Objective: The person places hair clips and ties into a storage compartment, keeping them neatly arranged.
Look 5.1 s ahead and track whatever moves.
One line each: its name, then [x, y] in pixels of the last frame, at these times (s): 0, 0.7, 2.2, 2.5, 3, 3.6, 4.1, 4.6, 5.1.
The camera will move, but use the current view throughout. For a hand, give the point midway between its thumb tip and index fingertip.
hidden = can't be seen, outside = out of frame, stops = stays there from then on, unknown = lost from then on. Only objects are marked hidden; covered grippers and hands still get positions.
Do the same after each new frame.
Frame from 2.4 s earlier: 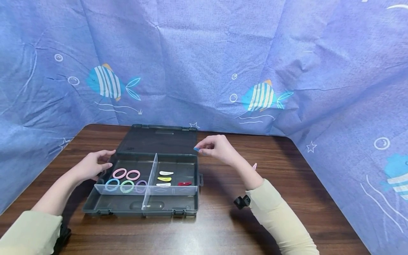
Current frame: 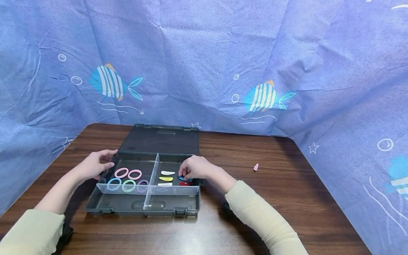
pink hair clip: [256, 167] [256, 167] [256, 167] [256, 167] [256, 167] [255, 168] [256, 169] [250, 166] [242, 160]
right hand: [181, 179] [187, 173] [247, 160] [253, 161] [253, 169] [253, 170] [252, 170] [246, 166] [238, 160]

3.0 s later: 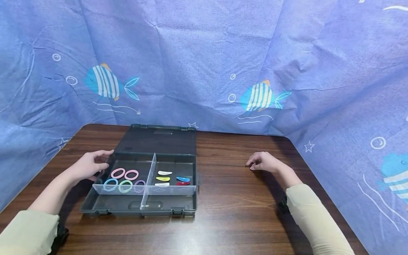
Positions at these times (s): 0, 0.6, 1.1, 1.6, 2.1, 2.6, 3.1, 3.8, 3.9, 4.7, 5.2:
pink hair clip: [252, 166] [252, 167] [253, 168] [246, 166] [238, 159] [227, 153] [213, 149] [195, 152] [192, 153] [181, 161] [182, 171]
right hand: [250, 168] [250, 169] [249, 169] [243, 165] [235, 160] [223, 153] [209, 148] [189, 151] [187, 151] [176, 161] [176, 170]

